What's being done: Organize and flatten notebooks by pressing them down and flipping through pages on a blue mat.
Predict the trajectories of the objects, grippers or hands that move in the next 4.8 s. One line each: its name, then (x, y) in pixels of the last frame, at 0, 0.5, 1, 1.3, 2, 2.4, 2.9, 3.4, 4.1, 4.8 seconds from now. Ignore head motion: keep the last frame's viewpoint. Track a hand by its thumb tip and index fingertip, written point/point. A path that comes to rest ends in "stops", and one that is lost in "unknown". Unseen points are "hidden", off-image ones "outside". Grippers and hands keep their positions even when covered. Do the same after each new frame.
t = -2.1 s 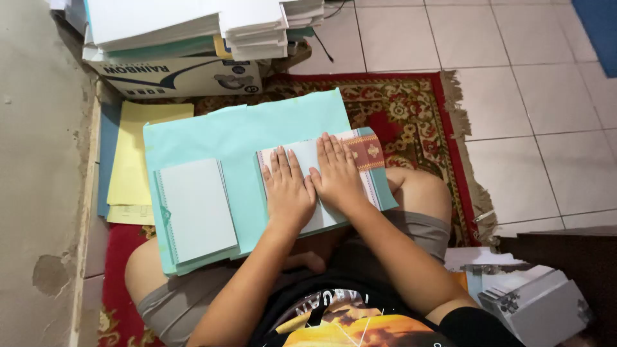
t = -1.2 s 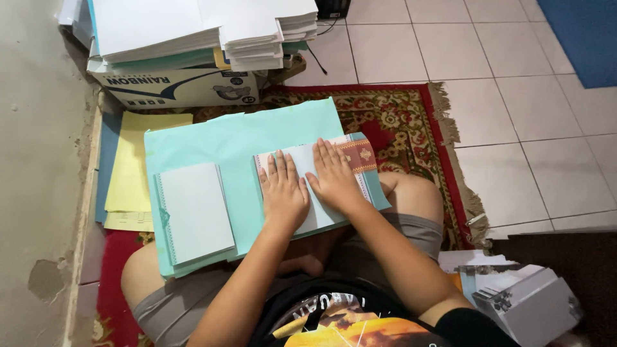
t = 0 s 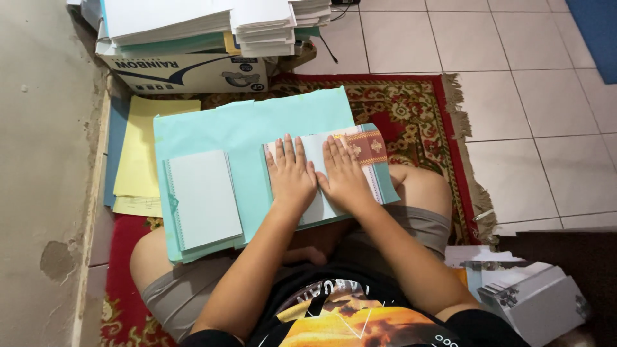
left hand: (311, 164)/(298, 139) (314, 198)/(300, 171) (309, 161)/(289, 137) (307, 162)/(289, 137) (305, 160)/(289, 137) (305, 160)/(289, 135) (316, 196)/(304, 168) (308, 166)/(292, 142) (308, 170)/(292, 144) (309, 163)/(290, 139)
right hand: (317, 173)/(324, 144) (316, 174)/(325, 146) (314, 172)/(325, 141) (309, 159)/(320, 130) (319, 201)/(333, 171) (312, 167)/(324, 137) (310, 159)/(320, 130) (316, 185)/(330, 155) (312, 166)/(324, 137) (313, 166)/(325, 137)

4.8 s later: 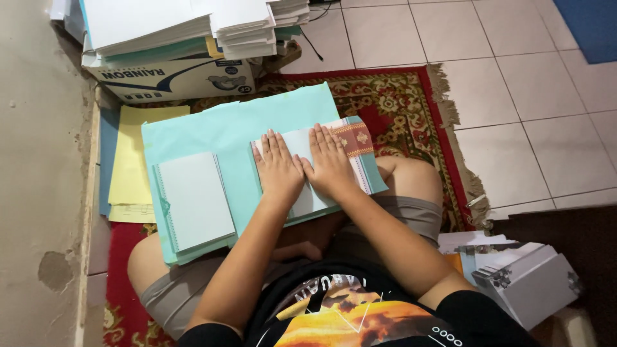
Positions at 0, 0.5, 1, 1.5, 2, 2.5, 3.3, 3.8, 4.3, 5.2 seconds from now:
left hand: (297, 158)/(278, 136) (299, 190)/(284, 163) (295, 163)/(277, 141) (297, 165)/(279, 140) (295, 165)/(279, 141) (304, 173)/(291, 148) (304, 179)/(295, 153) (306, 161)/(292, 137) (302, 163)/(288, 138) (308, 160)/(283, 137)
right hand: (302, 161)/(311, 131) (300, 159)/(311, 131) (308, 178)/(316, 149) (300, 158)/(309, 130) (302, 168)/(312, 140) (306, 170)/(314, 141) (307, 168)/(311, 140) (310, 166)/(313, 140) (306, 167)/(305, 139) (316, 177)/(319, 149)

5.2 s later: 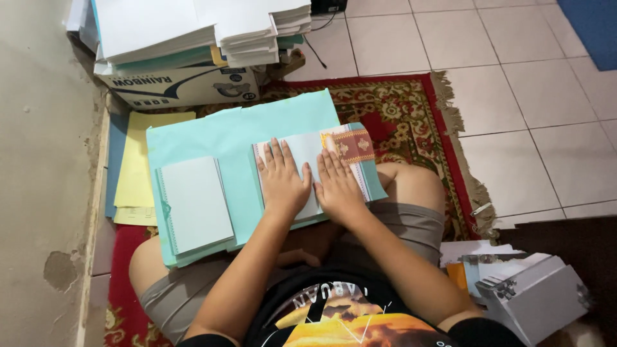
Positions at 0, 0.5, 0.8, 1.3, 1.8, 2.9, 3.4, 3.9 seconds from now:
left hand: (308, 167)/(284, 144) (302, 168)/(284, 145) (302, 167)/(286, 145) (299, 168)/(283, 146) (297, 169)/(283, 147) (306, 176)/(297, 154) (301, 157)/(287, 137) (303, 167)/(288, 146)
right hand: (316, 185)/(319, 157) (311, 173)/(315, 147) (313, 185)/(319, 156) (312, 182)/(317, 153) (309, 168)/(313, 140) (314, 173)/(314, 146) stops

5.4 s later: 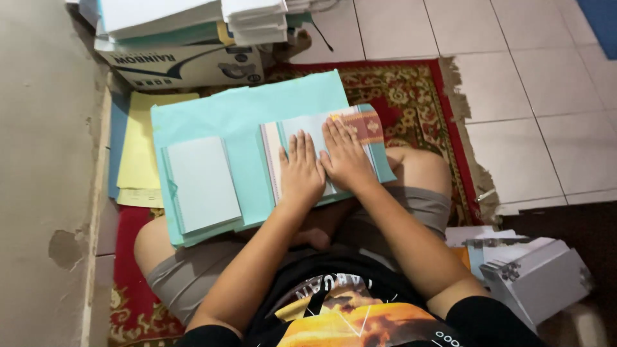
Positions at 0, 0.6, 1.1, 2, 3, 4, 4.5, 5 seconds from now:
stack of folded white and teal cards: (202, 185) (202, 185) (202, 185) (202, 185) (200, 185) (211, 185) (229, 187) (218, 181)
folded white card with teal edge: (310, 157) (311, 157) (311, 155) (312, 155) (197, 179) hidden hidden hidden
left hand: (320, 162)/(308, 136) (311, 142)/(295, 120) (318, 172)/(305, 148) (326, 201)/(317, 169) (209, 222)/(212, 213) (176, 207)/(161, 198) (203, 201)/(190, 196) (193, 198)/(190, 207)
right hand: (321, 155)/(324, 127) (324, 168)/(328, 139) (316, 145)/(321, 118) (330, 182)/(336, 148) (236, 179)/(213, 149) (215, 192)/(221, 150) (249, 192)/(245, 191) (232, 195)/(226, 185)

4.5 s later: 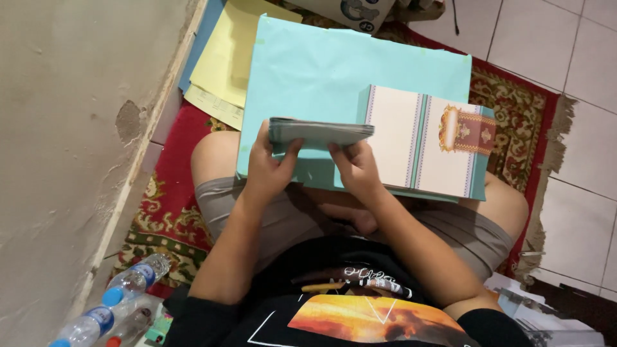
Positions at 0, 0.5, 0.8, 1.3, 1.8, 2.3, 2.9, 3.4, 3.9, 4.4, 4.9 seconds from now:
stack of folded white and teal cards: (318, 133) (309, 121) (286, 106) stops
left hand: (303, 138)/(294, 127) (289, 130)/(281, 137) (266, 104)/(250, 95) (266, 109)/(243, 85) (448, 163)/(467, 148) (458, 175)/(477, 154) (451, 173)/(476, 137) (451, 170)/(485, 135) (464, 163)/(468, 142) (459, 156)/(470, 125) (456, 146)/(466, 120)
right hand: (336, 148)/(333, 145) (321, 143)/(317, 129) (298, 133)/(309, 115) (345, 163)/(344, 139) (476, 183)/(497, 171) (465, 179)/(491, 165) (473, 181)/(512, 146) (468, 181)/(491, 150) (459, 189)/(456, 165) (461, 161)/(465, 131) (456, 170)/(472, 141)

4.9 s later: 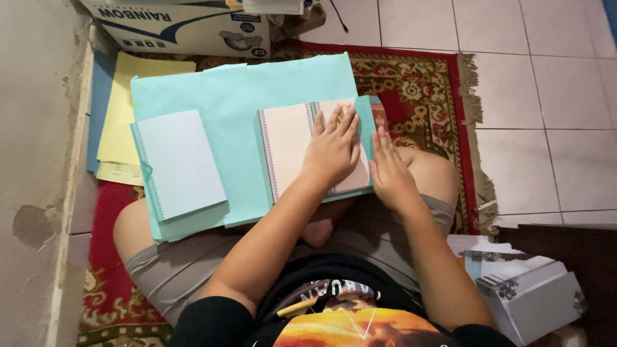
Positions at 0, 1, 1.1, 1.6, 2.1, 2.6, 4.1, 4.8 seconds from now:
right hand: (370, 163)/(373, 132) (370, 142)/(370, 114) (366, 127)/(366, 100) (375, 169)/(372, 141) (369, 122)/(366, 97) (378, 159)/(374, 130) (377, 180)/(376, 150) (369, 152)/(371, 122)

